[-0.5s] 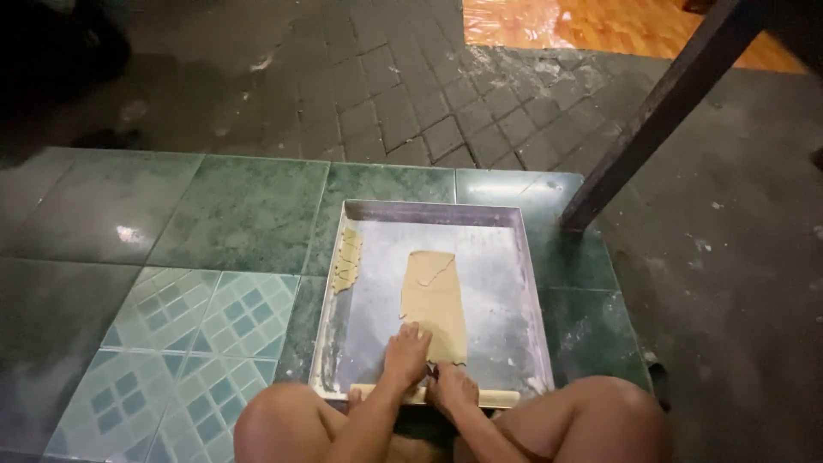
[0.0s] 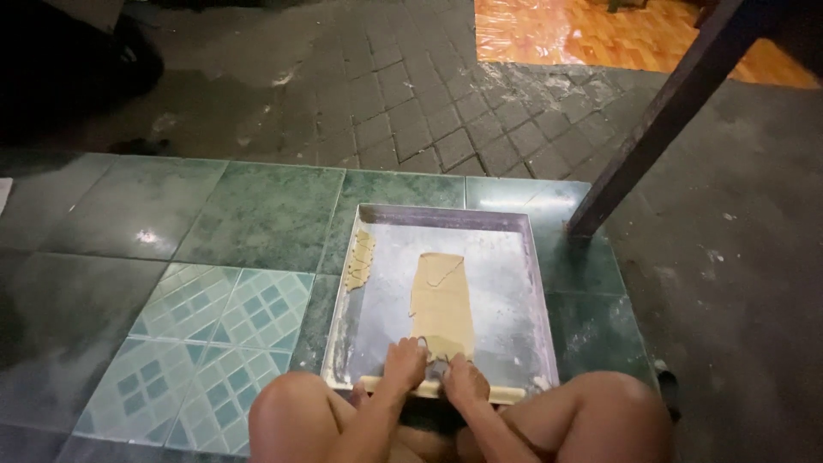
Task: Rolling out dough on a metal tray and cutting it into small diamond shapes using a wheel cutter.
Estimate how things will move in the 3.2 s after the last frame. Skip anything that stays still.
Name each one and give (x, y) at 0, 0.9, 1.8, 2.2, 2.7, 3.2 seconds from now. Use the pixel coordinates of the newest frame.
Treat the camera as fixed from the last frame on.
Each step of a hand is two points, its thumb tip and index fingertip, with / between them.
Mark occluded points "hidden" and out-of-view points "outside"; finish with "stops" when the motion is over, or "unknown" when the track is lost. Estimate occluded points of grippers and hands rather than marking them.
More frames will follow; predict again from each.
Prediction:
small metal dough cutter: (441, 361) (450, 349) (433, 353) (432, 353) (437, 343) (440, 334)
left hand: (421, 359)/(420, 357) (424, 380)/(424, 367) (423, 370)/(419, 364) (423, 363)/(418, 358) (410, 354)/(411, 346) (420, 368)/(417, 364)
right hand: (450, 369)/(455, 369) (459, 359)/(460, 359) (444, 355)/(444, 356) (438, 357)/(438, 358) (445, 346)/(446, 346) (448, 337)/(450, 338)

